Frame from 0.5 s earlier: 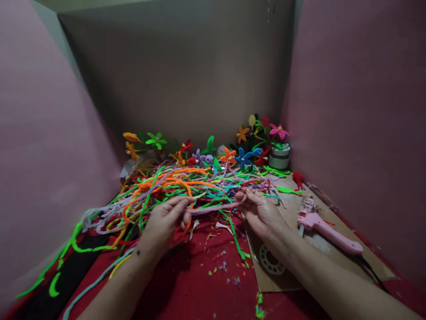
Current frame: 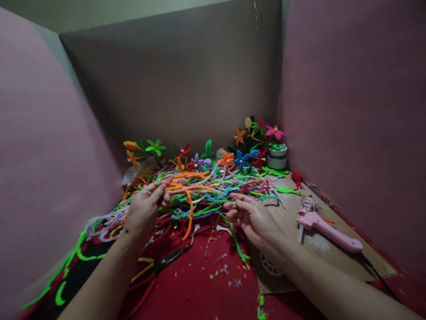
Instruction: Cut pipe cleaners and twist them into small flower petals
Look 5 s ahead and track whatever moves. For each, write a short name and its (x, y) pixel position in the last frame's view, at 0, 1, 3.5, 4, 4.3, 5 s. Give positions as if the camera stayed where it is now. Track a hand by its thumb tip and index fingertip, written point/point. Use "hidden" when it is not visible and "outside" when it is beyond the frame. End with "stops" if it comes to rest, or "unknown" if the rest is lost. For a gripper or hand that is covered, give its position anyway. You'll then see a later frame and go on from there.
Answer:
bunch of lavender pipe cleaners: (108, 223) (114, 222) (157, 197) (193, 269) stops
left hand: (170, 186)/(170, 186) (113, 228)/(115, 219) (128, 201)/(131, 193) (118, 237)/(117, 236) (126, 221)/(124, 225) (111, 212)/(117, 209)
right hand: (234, 203)/(233, 197) (220, 225)/(217, 225) (134, 215)/(147, 221) (171, 229)/(166, 236) (152, 222)/(140, 222) (156, 223)/(155, 194)

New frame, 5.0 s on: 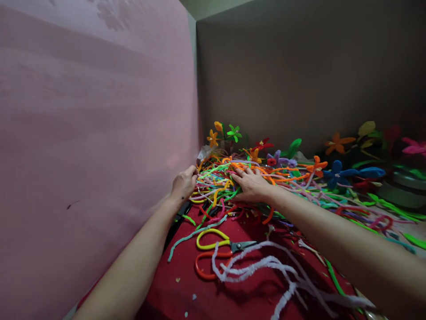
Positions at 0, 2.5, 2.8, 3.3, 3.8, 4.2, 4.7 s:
long pink pipe cleaner: (203, 169) (240, 97) (238, 155) hidden hidden hidden hidden
left hand: (197, 176)/(199, 175) (185, 88)/(185, 88) (218, 147)/(220, 148) (226, 191)/(227, 195) (218, 187)/(223, 189) (222, 180)/(222, 181) (250, 204)/(247, 195)
right hand: (231, 201)/(230, 173) (242, 202)/(231, 191) (244, 203)/(231, 194) (249, 203)/(235, 202) (250, 207)/(236, 206) (249, 199)/(242, 184) (258, 222)/(257, 185)

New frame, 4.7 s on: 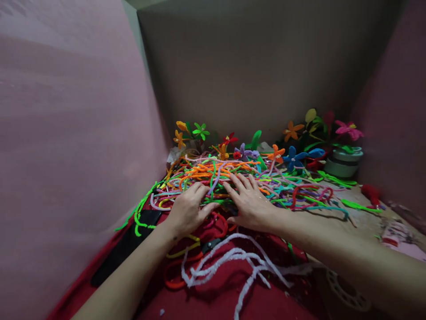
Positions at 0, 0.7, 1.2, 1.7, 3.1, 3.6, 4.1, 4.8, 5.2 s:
lavender pipe cleaner: hidden hidden hidden hidden (272, 194) (276, 232) (310, 193) (294, 189) (285, 206)
pile of multicolored pipe cleaners: (230, 180) (226, 180) (222, 175) (221, 176) (229, 180) stops
left hand: (216, 203)/(213, 195) (196, 192)/(197, 187) (206, 197)/(209, 188) (205, 190)/(205, 193) (204, 196)/(200, 196) (241, 244)/(237, 239) (257, 228)/(262, 204) (291, 207)/(281, 185) (281, 195)/(275, 210)
right hand: (228, 219)/(223, 183) (240, 191)/(224, 180) (235, 182)/(226, 176) (233, 182)/(222, 172) (241, 191)/(230, 169) (279, 227)/(277, 219) (306, 194)/(310, 187) (309, 185)/(306, 178) (302, 197)/(294, 191)

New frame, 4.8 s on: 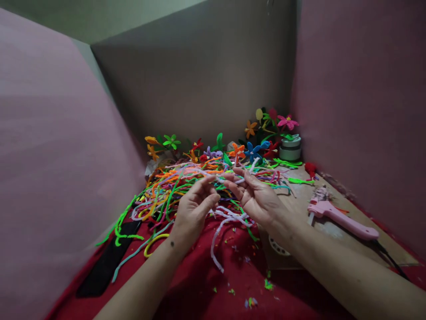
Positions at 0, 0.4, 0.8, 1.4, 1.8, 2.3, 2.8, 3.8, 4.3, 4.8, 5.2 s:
scissors with yellow and red handles: (157, 244) (157, 244) (157, 244) (157, 244) (157, 244) (157, 244) (157, 244) (157, 244) (168, 250) (180, 240) (190, 231)
lavender pipe cleaner: (226, 179) (222, 193) (224, 197) (224, 197) (217, 197) (220, 198) (231, 202) (248, 203) (241, 212) stops
left hand: (217, 193)/(214, 178) (214, 185)/(215, 198) (214, 187)/(218, 196) (224, 193)/(229, 194) (215, 191)/(220, 194) (226, 201)/(226, 204) (215, 216)/(227, 209) (181, 211)/(182, 208) (157, 254)/(166, 253) unknown
right hand: (242, 173)/(237, 169) (235, 184)/(231, 180) (234, 185)/(227, 188) (223, 203)/(227, 219) (225, 202)/(222, 210) (227, 201)/(227, 207) (231, 196)/(233, 200) (227, 205)/(226, 210) (225, 209)/(224, 208) stops

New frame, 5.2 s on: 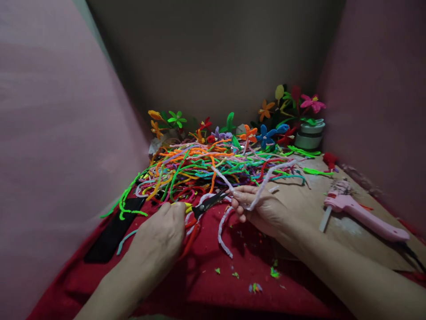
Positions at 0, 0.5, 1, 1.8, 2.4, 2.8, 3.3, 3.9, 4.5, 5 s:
scissors with yellow and red handles: (196, 212) (199, 211) (201, 211) (204, 216) (202, 211) (204, 214) (202, 211) (161, 217) (170, 212) (166, 213)
lavender pipe cleaner: (254, 200) (254, 196) (255, 196) (254, 196) (254, 195) (255, 193) (252, 193) (236, 219) (235, 187) (250, 174)
left hand: (175, 222)/(181, 227) (177, 217)/(184, 222) (183, 216)/(189, 218) (190, 228)/(193, 230) (182, 218)/(187, 222) (184, 224)/(192, 224) (181, 221)/(189, 223) (154, 223)/(154, 224) (175, 208)/(173, 210) (204, 191)/(208, 195)
right hand: (235, 194)/(231, 194) (234, 200)/(229, 198) (233, 201)/(233, 201) (233, 200)/(233, 201) (232, 202)/(233, 202) (233, 200)/(234, 199) (231, 204)/(235, 206) (232, 200)/(230, 204) (232, 191)/(234, 195) (248, 179)/(246, 183)

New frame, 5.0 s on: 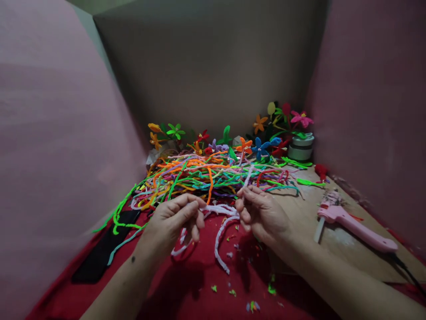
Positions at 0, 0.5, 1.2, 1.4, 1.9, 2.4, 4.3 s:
scissors with yellow and red handles: (163, 227) (155, 232) (155, 232) (155, 232) (155, 232) (155, 232) (188, 234)
lavender pipe cleaner: (245, 187) (235, 207) (233, 217) (237, 219) (231, 225) (227, 227) (217, 236)
left hand: (201, 204)/(205, 208) (203, 210)/(205, 197) (220, 225)/(233, 218) (233, 210)/(233, 210) (239, 209)/(232, 214) (236, 222)/(233, 224) (177, 244)/(177, 249)
right hand: (243, 191)/(242, 196) (244, 193)/(242, 196) (239, 193)/(238, 195) (237, 198)/(234, 196) (237, 197)/(240, 199) (237, 201)/(241, 203) (229, 209)/(233, 208)

